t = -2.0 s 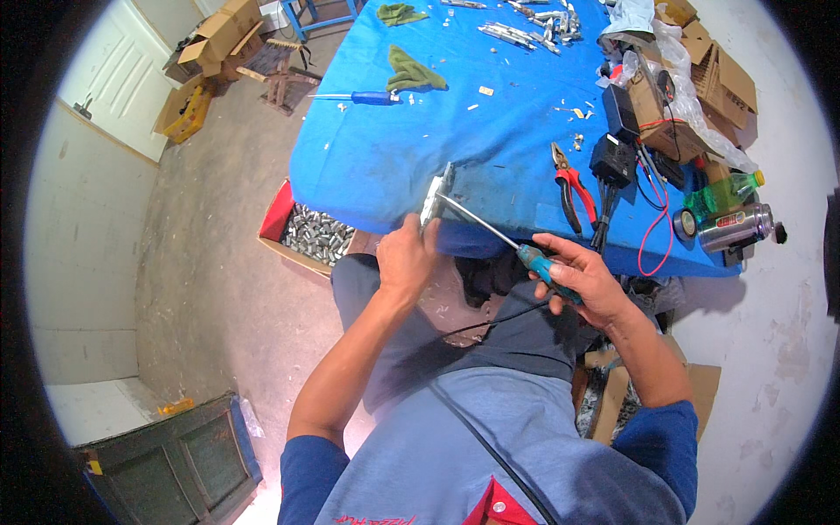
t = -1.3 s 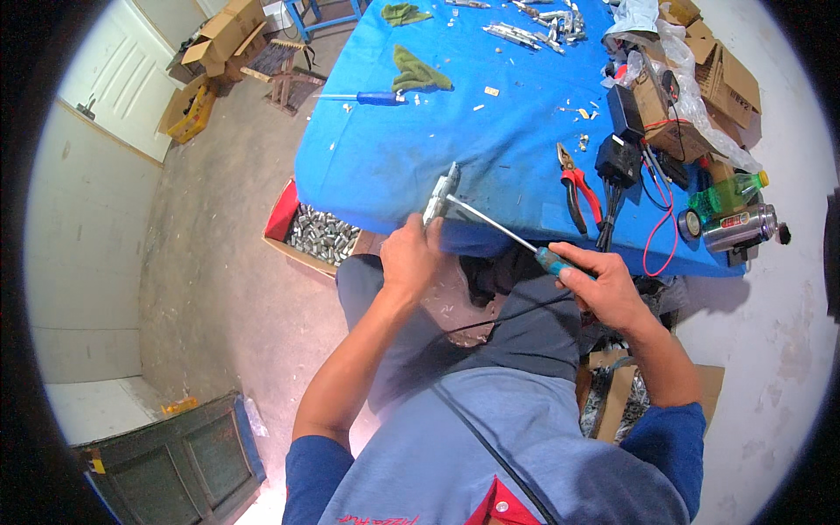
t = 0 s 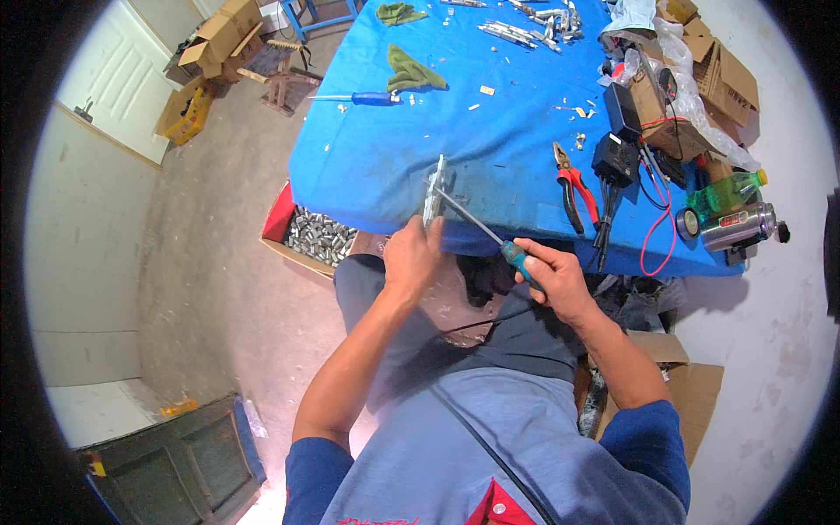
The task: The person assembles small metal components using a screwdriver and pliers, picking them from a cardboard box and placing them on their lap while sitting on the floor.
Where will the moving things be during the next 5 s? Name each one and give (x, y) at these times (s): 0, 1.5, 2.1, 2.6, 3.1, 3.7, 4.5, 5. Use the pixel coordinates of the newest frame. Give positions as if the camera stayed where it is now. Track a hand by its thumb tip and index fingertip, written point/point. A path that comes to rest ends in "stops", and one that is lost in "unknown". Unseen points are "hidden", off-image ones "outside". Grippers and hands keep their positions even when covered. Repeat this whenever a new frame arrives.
teal-handled screwdriver: (508, 249) (481, 137) stops
silver metal component body: (433, 201) (487, 346) (494, 336) (482, 329) (475, 337) (484, 324) (523, 370) (523, 350)
flat silver metal strip: hidden hidden (542, 355) (522, 362) (501, 375) (514, 357) (577, 370) (550, 346)
left hand: (439, 218)/(421, 235) (488, 326)/(486, 341) (491, 306)/(513, 306) (472, 296)/(489, 305) (473, 303)/(482, 324) (470, 317)/(492, 332) (502, 377)/(512, 373) (538, 370)/(523, 376)
right hand: (527, 263)/(515, 247) (498, 323)/(484, 307) (569, 341)/(566, 316) (550, 369)/(545, 368) (521, 379)/(496, 377) (524, 386)/(528, 365) (593, 373)/(597, 365) (574, 358)/(569, 346)

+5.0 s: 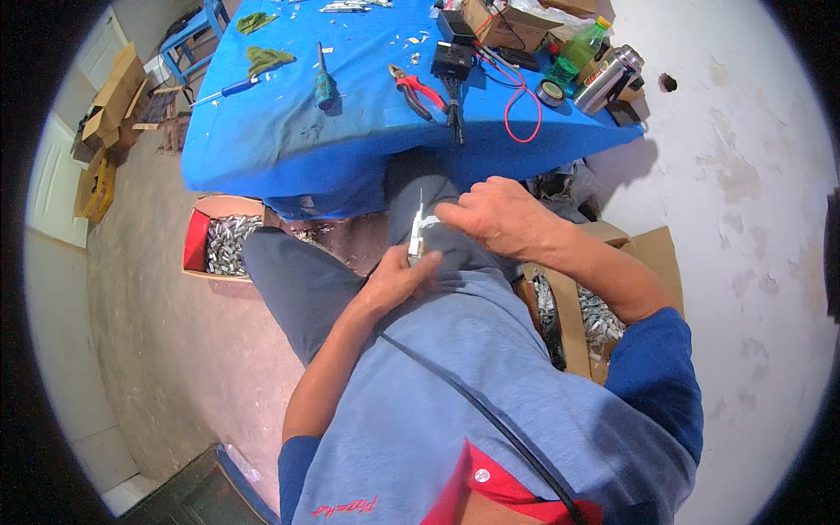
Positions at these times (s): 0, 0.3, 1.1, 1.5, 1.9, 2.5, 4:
silver metal component body: (416, 241) (415, 237) (425, 249) (415, 242) (423, 237) (409, 241) (373, 249)
flat silver metal strip: (434, 219) (428, 224) (440, 244) (430, 236) (439, 234) hidden hidden
left hand: (440, 255)/(431, 272) (439, 248)/(432, 259) (440, 265)/(433, 277) (426, 252)/(422, 267) (432, 248)/(425, 269) (390, 228)/(415, 265) (356, 229)/(389, 231)
right hand: (465, 224)/(454, 213) (435, 231)/(436, 221) (442, 252)/(438, 261) (439, 243)/(436, 237) (447, 242)/(444, 229) (638, 270)/(643, 276) (387, 277)/(381, 259)

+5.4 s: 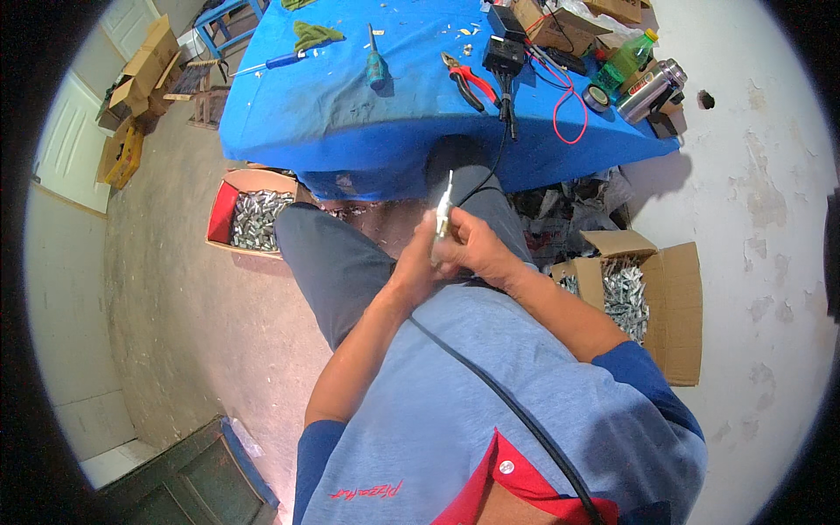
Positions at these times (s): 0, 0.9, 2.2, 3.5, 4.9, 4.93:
silver metal component body: (442, 219) (460, 231) (449, 236) (431, 224) (445, 237) (446, 237)
left hand: (427, 208)/(447, 245) (469, 245)/(458, 266) (456, 241)/(445, 244) (432, 227)/(424, 229) (457, 225)/(442, 246) (458, 226)/(443, 246)
right hand: (433, 244)/(427, 222) (469, 208)/(470, 199) (462, 241)/(469, 231) (439, 229)/(451, 224) (647, 266)/(644, 268) (629, 258)/(627, 260)

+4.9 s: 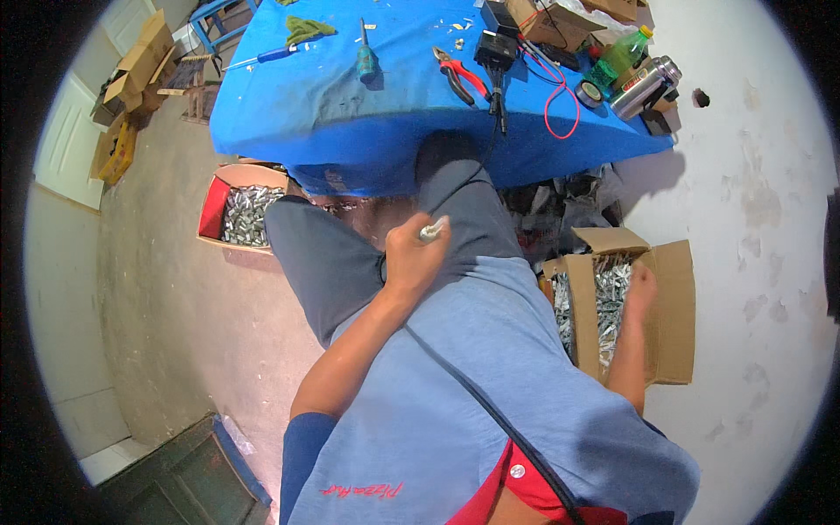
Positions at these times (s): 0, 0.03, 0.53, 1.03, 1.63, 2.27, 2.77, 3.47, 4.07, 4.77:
red and black pliers: (457, 72) (457, 72) (457, 72) (457, 72) (457, 72) (457, 72) (452, 67) (471, 102) (482, 249) (470, 243)
silver metal component body: (432, 231) (433, 231) (428, 235) (432, 231) (432, 230) (426, 225) (419, 228) (408, 226) (416, 224) (416, 226)
left hand: (444, 219)/(429, 240) (446, 220)/(430, 240) (437, 236)/(427, 239) (448, 238)/(442, 240) (447, 232)/(440, 240) (440, 226)/(430, 239) (434, 227)/(424, 243) (423, 225)/(417, 240) (432, 226)/(425, 237) (429, 232)/(428, 230)
right hand: (638, 264)/(635, 265) (620, 256)/(618, 257) (437, 223)/(442, 232) (441, 209)/(446, 229) (443, 206)/(448, 224) (480, 107)/(499, 82) (452, 92)/(476, 70) (501, 99)/(460, 112) (515, 285)/(470, 266) (507, 266)/(477, 268)

